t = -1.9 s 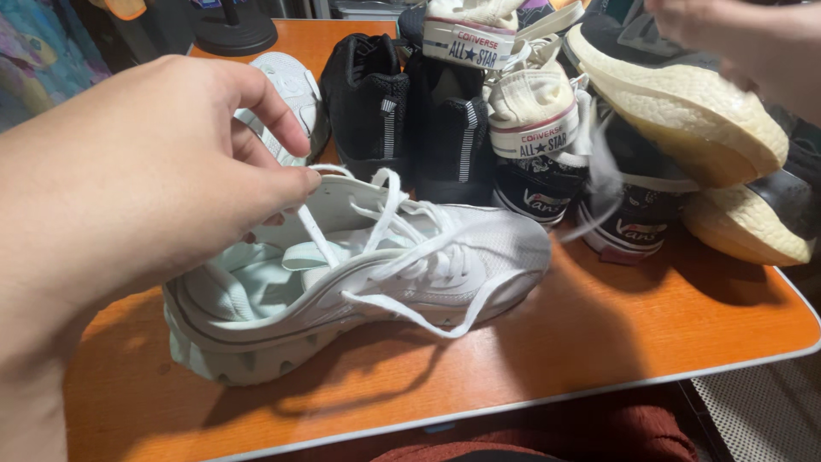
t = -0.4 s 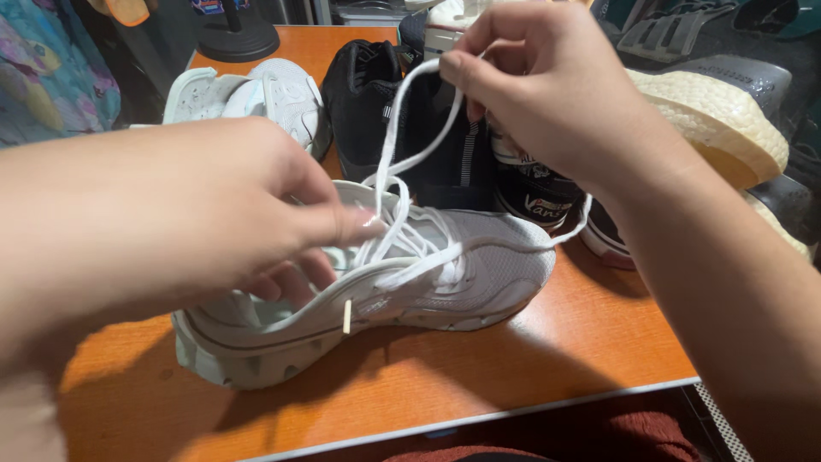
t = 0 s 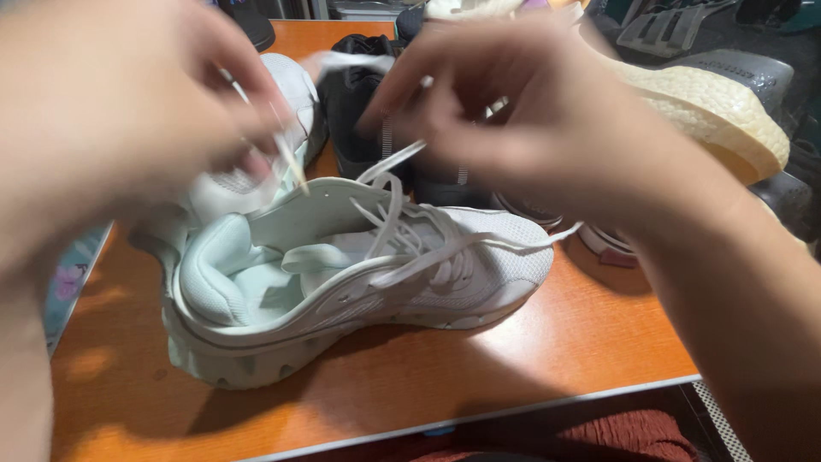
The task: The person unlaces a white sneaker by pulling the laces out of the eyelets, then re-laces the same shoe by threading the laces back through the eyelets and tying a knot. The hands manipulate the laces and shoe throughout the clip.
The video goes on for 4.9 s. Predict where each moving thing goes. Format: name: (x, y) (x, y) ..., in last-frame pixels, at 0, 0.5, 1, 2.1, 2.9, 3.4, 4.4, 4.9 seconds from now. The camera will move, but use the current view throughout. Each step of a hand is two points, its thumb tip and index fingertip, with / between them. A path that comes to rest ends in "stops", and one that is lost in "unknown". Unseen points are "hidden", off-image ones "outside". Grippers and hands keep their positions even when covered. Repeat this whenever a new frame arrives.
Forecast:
white shoelace: (391, 180) (389, 196) (400, 262) (397, 240) (412, 183) (397, 192) (431, 182) (419, 202)
left hand: (284, 120)/(277, 133) (292, 101)/(286, 30) (371, 288)/(331, 285) (340, 303)/(308, 294) (342, 308)/(313, 298) (340, 202)/(337, 172) (320, 190)/(312, 166) (318, 191)/(313, 171)
right hand: (417, 110)/(385, 115) (445, 74)/(426, 46) (397, 258)/(375, 246) (400, 257)/(364, 241) (507, 6)/(506, 20) (406, 189)/(415, 174) (547, 191)/(506, 206) (552, 106)/(547, 80)

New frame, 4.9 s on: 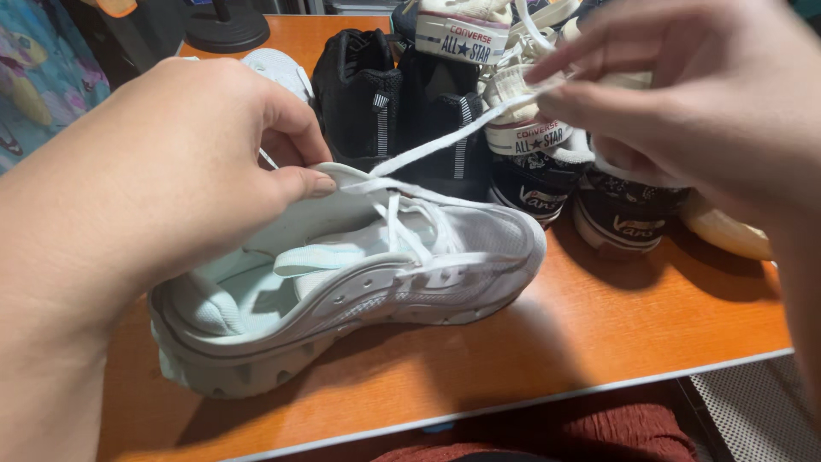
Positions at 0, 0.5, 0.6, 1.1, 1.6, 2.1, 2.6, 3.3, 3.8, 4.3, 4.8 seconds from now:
white sneaker with mint lining: (351, 282) (349, 285) (351, 287) (355, 283) (359, 298) (359, 295) (359, 276) (353, 287) (358, 286) stops
white shoelace: (417, 199) (392, 213) (401, 226) (422, 242) (428, 266) (413, 196) (399, 179) (377, 188) (416, 202) (429, 191) (417, 249)
left hand: (314, 189)/(310, 168) (322, 188)/(302, 160) (316, 186)/(300, 162) (322, 191)/(304, 172) (385, 285)/(346, 273) (414, 265)/(355, 284) (366, 203)/(351, 214) (356, 129)/(335, 142) (368, 304)/(335, 292) (372, 315)/(331, 300) (365, 288)/(356, 277)
right hand: (552, 100)/(547, 74) (378, 243)/(380, 222) (445, 240)/(449, 227) (599, 102)/(612, 72) (422, 250)/(396, 246) (422, 108)/(429, 114) (418, 115)/(430, 88) (409, 259)/(359, 257) (485, 65)/(474, 87) (489, 67)/(469, 78) (416, 238)/(403, 229)

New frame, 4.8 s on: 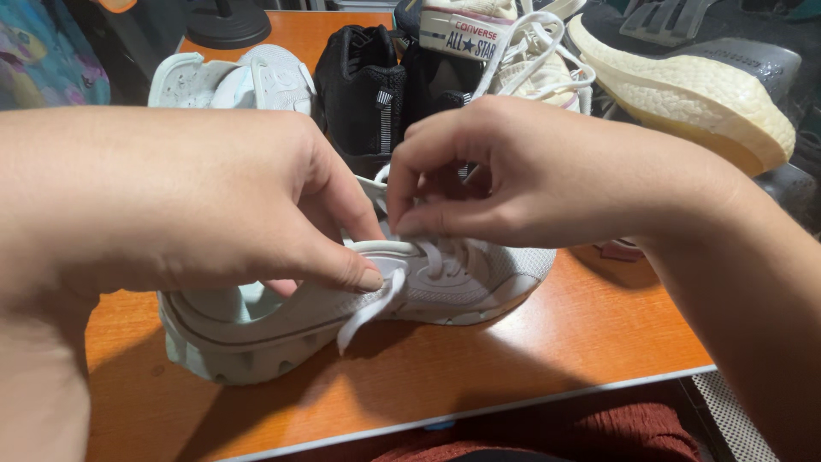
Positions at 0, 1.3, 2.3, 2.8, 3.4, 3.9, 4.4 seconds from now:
white shoelace: (417, 244) (403, 212) (463, 169) (443, 208) (402, 199) (450, 207) (416, 211)
left hand: (365, 283)/(356, 272) (350, 177)/(334, 157) (339, 181)/(330, 158) (343, 188)/(322, 168) (345, 182)/(323, 162) (342, 181)/(322, 162) (351, 191)/(323, 174)
right hand: (416, 233)/(403, 224) (437, 233)/(424, 224) (684, 81)/(628, 108) (622, 95)/(614, 80) (409, 222)/(407, 207) (576, 130)/(580, 133) (431, 218)/(446, 202)

